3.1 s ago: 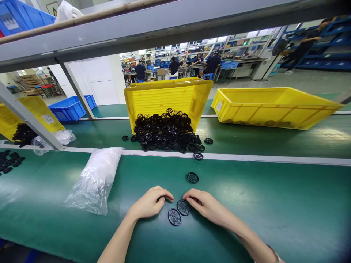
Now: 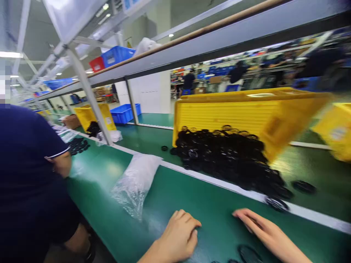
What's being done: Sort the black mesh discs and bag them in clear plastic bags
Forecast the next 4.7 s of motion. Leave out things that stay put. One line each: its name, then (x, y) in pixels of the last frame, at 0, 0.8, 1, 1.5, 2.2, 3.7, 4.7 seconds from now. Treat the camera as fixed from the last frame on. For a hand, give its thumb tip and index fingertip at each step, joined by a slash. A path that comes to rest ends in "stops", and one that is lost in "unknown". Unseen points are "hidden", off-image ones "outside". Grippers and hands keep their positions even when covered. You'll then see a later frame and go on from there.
black mesh disc: (251, 256) (254, 258) outside outside stops
black mesh disc: (277, 204) (277, 204) (277, 204) (277, 204) (280, 204) outside outside
left hand: (195, 232)/(201, 227) (211, 222)/(222, 226) (210, 223)/(222, 226) (209, 223)/(221, 226) (210, 222)/(221, 226) (211, 222)/(222, 225) (221, 225)/(228, 220)
right hand: (237, 214)/(234, 219) outside outside outside (283, 212)/(275, 202) (249, 224)/(250, 228) (241, 226)/(240, 229)

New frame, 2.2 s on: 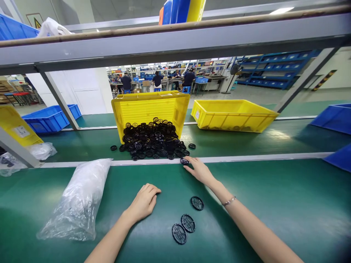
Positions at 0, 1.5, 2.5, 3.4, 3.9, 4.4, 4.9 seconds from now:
black mesh disc: (185, 161) (168, 225) stops
black mesh disc: hidden hidden (173, 203) (173, 203) (174, 205) (170, 212) (170, 212)
black mesh disc: hidden hidden (176, 187) (178, 192) (186, 205) stops
black mesh disc: hidden hidden hidden hidden hidden (178, 157) (165, 176)
left hand: (155, 196)/(162, 193) (156, 195)/(162, 193) (161, 193)/(165, 186) (167, 183)/(173, 185) (176, 200)/(182, 198) (171, 190)/(175, 185) (165, 187)/(163, 174)
right hand: (186, 165)/(183, 161) (174, 182)/(175, 185) (171, 186)/(172, 188) (175, 184)/(174, 184) (178, 154)/(178, 150) (180, 153)/(179, 156) (166, 173)/(165, 177)

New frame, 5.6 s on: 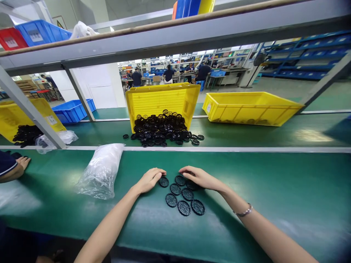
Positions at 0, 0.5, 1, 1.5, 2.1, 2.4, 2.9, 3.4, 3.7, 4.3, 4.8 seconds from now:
black mesh disc: (184, 207) (184, 207) (184, 207) (184, 207) (184, 207) (184, 207) (184, 207) (188, 207) (190, 207) (193, 207) (193, 207)
black mesh disc: (197, 207) (197, 207) (197, 207) (197, 207) (205, 204) hidden hidden hidden (210, 199) stops
black mesh disc: (201, 182) (201, 182) (223, 181) (226, 181) stops
black mesh disc: (171, 199) (171, 199) (171, 199) (171, 199) (171, 199) (171, 199) (171, 199) (171, 199) (177, 204) stops
black mesh disc: (188, 194) (188, 194) (188, 194) (188, 194) (188, 194) (191, 194) hidden hidden hidden (198, 194) (198, 194)
black mesh disc: (192, 185) (192, 185) (210, 179) (214, 180) (214, 180) (214, 180) (214, 180) (214, 180) (214, 180) (214, 180) hidden
left hand: (162, 174)/(167, 174) (156, 163)/(158, 162) (157, 166)/(159, 164) (157, 167)/(159, 164) (157, 167)/(159, 164) (157, 167)/(159, 164) (158, 168)/(159, 164) (158, 168)/(159, 164) (158, 168)/(159, 164) (158, 167)/(159, 164) (157, 165)/(159, 163)
right hand: (184, 173)/(180, 173) (205, 185)/(197, 180) (216, 190)/(210, 181) (229, 186)/(223, 177) (206, 201)/(203, 203) (197, 193)/(193, 192) (186, 187)/(179, 183) (187, 204)/(184, 205) (174, 197)/(169, 192) (168, 151)/(165, 148) (167, 150)/(165, 152)

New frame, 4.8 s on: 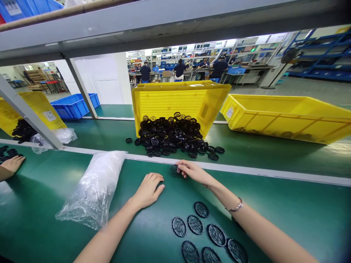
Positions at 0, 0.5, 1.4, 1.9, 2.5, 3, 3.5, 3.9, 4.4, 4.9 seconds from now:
black mesh disc: (175, 171) (172, 213) stops
black mesh disc: hidden hidden hidden (171, 168) (171, 202) (169, 199) stops
black mesh disc: hidden hidden hidden hidden (164, 154) (157, 160) (162, 180) (167, 183) (166, 188) hidden
black mesh disc: hidden hidden hidden hidden hidden hidden (150, 156) (154, 168) hidden hidden
left hand: (164, 186)/(166, 183) (164, 188)/(166, 183) (163, 187)/(166, 183) (162, 188)/(165, 183) (177, 204)/(180, 198) (156, 171)/(158, 164) (151, 160)/(151, 158) (153, 162)/(155, 164) (160, 178)/(163, 168) (163, 187)/(172, 188)
right hand: (178, 166)/(174, 167) (169, 169)/(166, 166) (168, 174)/(166, 174) (171, 162)/(169, 166) (162, 158)/(162, 156) (168, 162)/(166, 161) (162, 177)/(162, 178) (171, 165)/(169, 168) (166, 178)/(162, 177) (173, 151)/(172, 148)

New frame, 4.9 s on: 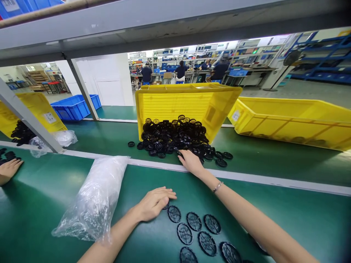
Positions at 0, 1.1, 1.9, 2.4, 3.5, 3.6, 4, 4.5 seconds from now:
black mesh disc: hidden hidden hidden (220, 165) (202, 204) stops
black mesh disc: hidden hidden hidden hidden (206, 157) (206, 157) (203, 161) (190, 199)
left hand: (170, 199)/(179, 199) (195, 246)/(202, 221) (215, 211)/(226, 213) (201, 173)/(217, 180) (201, 176)/(206, 180) (201, 176)/(206, 180) (195, 167)/(199, 172) (186, 160)/(190, 164)
right hand: (178, 156)/(176, 154) outside (240, 195)/(232, 191) (219, 168)/(220, 161) (217, 196)/(213, 196) (214, 187)/(210, 189) (203, 164)/(200, 163) (199, 178)/(196, 179)

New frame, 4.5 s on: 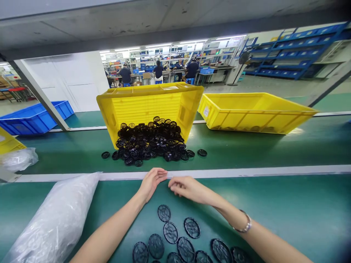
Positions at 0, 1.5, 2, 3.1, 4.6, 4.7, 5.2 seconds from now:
black mesh disc: hidden (139, 204) (161, 213) stops
black mesh disc: hidden (176, 217) (177, 221) (190, 206) (197, 215) stops
black mesh disc: hidden hidden hidden hidden (187, 184) (187, 184) (189, 201)
black mesh disc: hidden hidden hidden hidden (204, 194) (204, 194) (205, 211)
left hand: (158, 169)/(163, 171) (138, 209)/(140, 203) (132, 203)/(142, 199) (161, 157)/(162, 151) (155, 151)/(151, 158) (154, 150)/(150, 158) (155, 145)/(152, 155)
right hand: (172, 186)/(170, 187) (179, 210)/(178, 204) (181, 201)/(174, 198) (189, 193)/(186, 194) (201, 176)/(197, 177) (199, 176)/(191, 174) (196, 190)/(188, 192)

